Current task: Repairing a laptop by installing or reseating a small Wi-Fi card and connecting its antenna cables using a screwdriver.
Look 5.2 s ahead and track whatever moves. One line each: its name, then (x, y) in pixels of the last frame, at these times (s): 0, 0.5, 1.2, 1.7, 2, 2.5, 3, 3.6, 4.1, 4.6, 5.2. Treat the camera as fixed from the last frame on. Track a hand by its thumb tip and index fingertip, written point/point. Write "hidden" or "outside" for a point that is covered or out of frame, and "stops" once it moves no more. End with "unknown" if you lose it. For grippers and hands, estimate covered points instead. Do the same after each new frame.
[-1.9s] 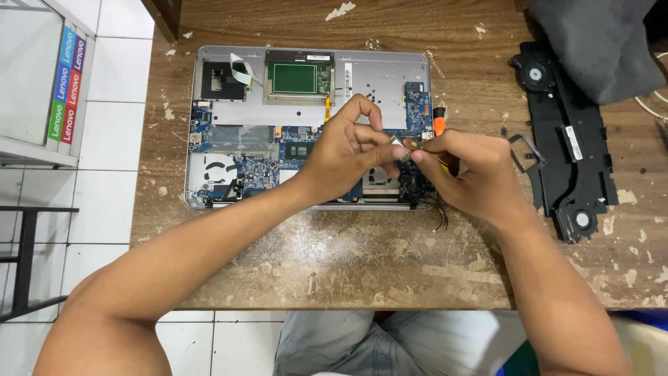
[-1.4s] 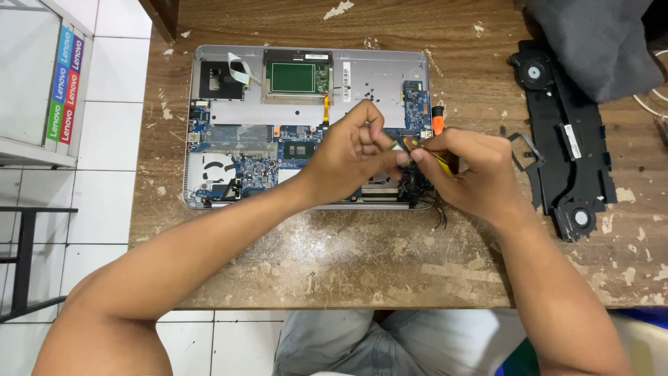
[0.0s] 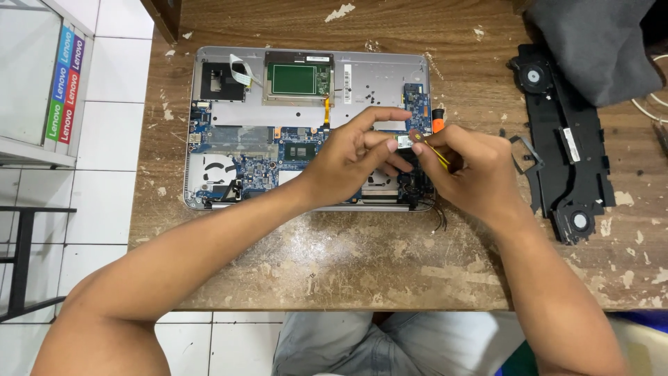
small Wi-Fi card with white label: (404, 142) (407, 152) (408, 148) (407, 147) (406, 145) (409, 144) (407, 149) (407, 149) (411, 154) (411, 163) (413, 161)
left hand: (393, 143)/(408, 121) (405, 159)/(412, 125) (403, 160)/(410, 131) (401, 156)/(407, 129) (403, 154)/(407, 129) (402, 156)/(408, 128) (405, 159)/(407, 131) (406, 161)/(407, 122) (408, 169)/(394, 127) (413, 176)/(398, 131) (411, 175)/(394, 130)
right hand: (421, 146)/(428, 151) (418, 153)/(423, 158) (420, 147)/(427, 153) (422, 148)/(426, 155) (419, 151)/(423, 159) (424, 143)/(426, 151) (412, 154)/(416, 162) (415, 155)/(419, 161) (418, 147)/(415, 149) (420, 159)/(417, 163) (418, 155)/(418, 156)

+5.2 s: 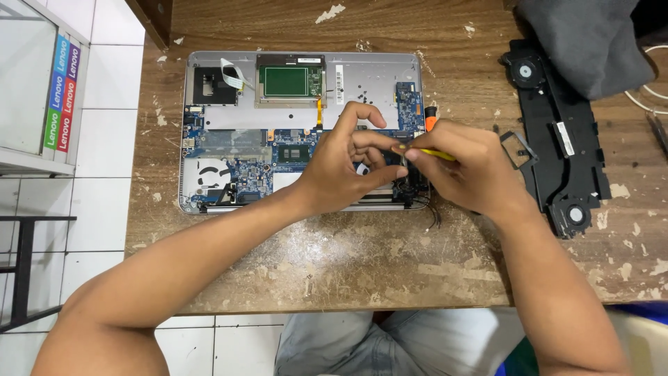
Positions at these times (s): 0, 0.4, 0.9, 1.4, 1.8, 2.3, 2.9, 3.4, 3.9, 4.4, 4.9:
small Wi-Fi card with white label: (403, 160) (405, 156) (405, 155) (404, 154) (404, 152) (398, 147) (389, 143) stops
left hand: (402, 173)/(383, 129) (402, 172)/(384, 130) (400, 171)/(382, 130) (400, 169)/(381, 130) (399, 169)/(380, 130) (393, 156)/(381, 126) (383, 148)/(374, 123) (379, 148)/(377, 127) (381, 149)/(380, 130) (384, 150)/(381, 129) (389, 148)/(381, 128)
right hand: (408, 153)/(409, 155) (414, 146)/(414, 148) (415, 143)/(415, 145) (413, 146)/(412, 146) (414, 139)/(415, 143) (408, 146)/(409, 148) stops

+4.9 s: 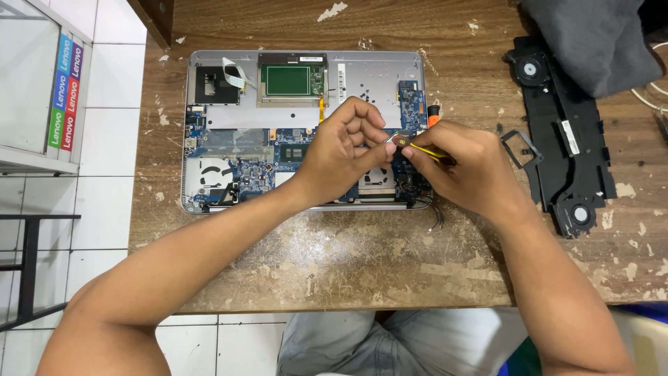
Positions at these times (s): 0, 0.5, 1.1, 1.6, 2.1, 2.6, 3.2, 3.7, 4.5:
small Wi-Fi card with white label: (391, 139) (395, 143) (395, 138) (398, 140) (395, 141) (398, 148) (397, 146) (396, 145) (387, 125)
left hand: (392, 147)/(384, 127) (391, 147)/(381, 130) (394, 146)/(393, 120) (392, 146)/(398, 133) (393, 151)/(398, 140) (395, 159)/(401, 147) (392, 155)/(399, 144) (393, 151)/(399, 141) (383, 133)/(389, 123)
right hand: (408, 148)/(411, 152) (409, 145)/(413, 149) (411, 148)/(417, 153) (417, 137)/(423, 144) (412, 147)/(419, 155) (408, 148)/(414, 154) (410, 148)/(414, 154) (408, 147)/(414, 153) (417, 137)/(423, 143)

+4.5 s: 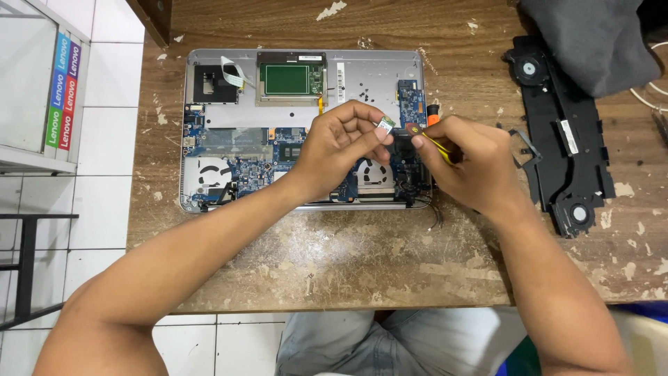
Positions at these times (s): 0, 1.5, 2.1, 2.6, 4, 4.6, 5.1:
small Wi-Fi card with white label: (386, 124) (393, 142) (393, 145) (392, 138) (391, 137) (396, 145) (384, 125)
thin yellow-handled tool: (437, 145) (429, 153) (428, 156) (428, 154) (427, 153) (431, 152) (434, 148)
left hand: (382, 132)/(388, 122) (395, 152)/(398, 148) (398, 156)/(400, 149) (392, 150)/(398, 142) (394, 149)/(397, 142) (396, 159)/(399, 139) (387, 140)/(389, 111)
right hand: (417, 136)/(423, 142) (409, 147)/(411, 152) (407, 149)/(413, 154) (409, 147)/(413, 153) (409, 148)/(413, 152) (410, 144)/(414, 148) (417, 140)/(424, 146)

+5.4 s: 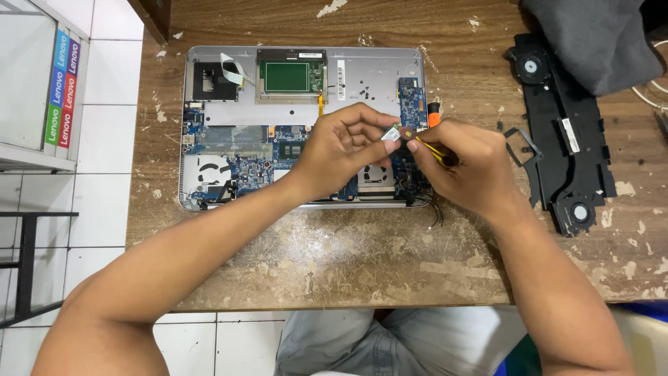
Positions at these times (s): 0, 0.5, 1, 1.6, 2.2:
left hand: (392, 144)/(396, 125) (397, 157)/(402, 132) (398, 155)/(402, 131) (393, 147)/(393, 117) (396, 158)/(390, 124)
right hand: (411, 142)/(417, 147) (411, 142)/(415, 148) (412, 142)/(417, 147) (411, 143)/(414, 148) (410, 151)/(411, 163)

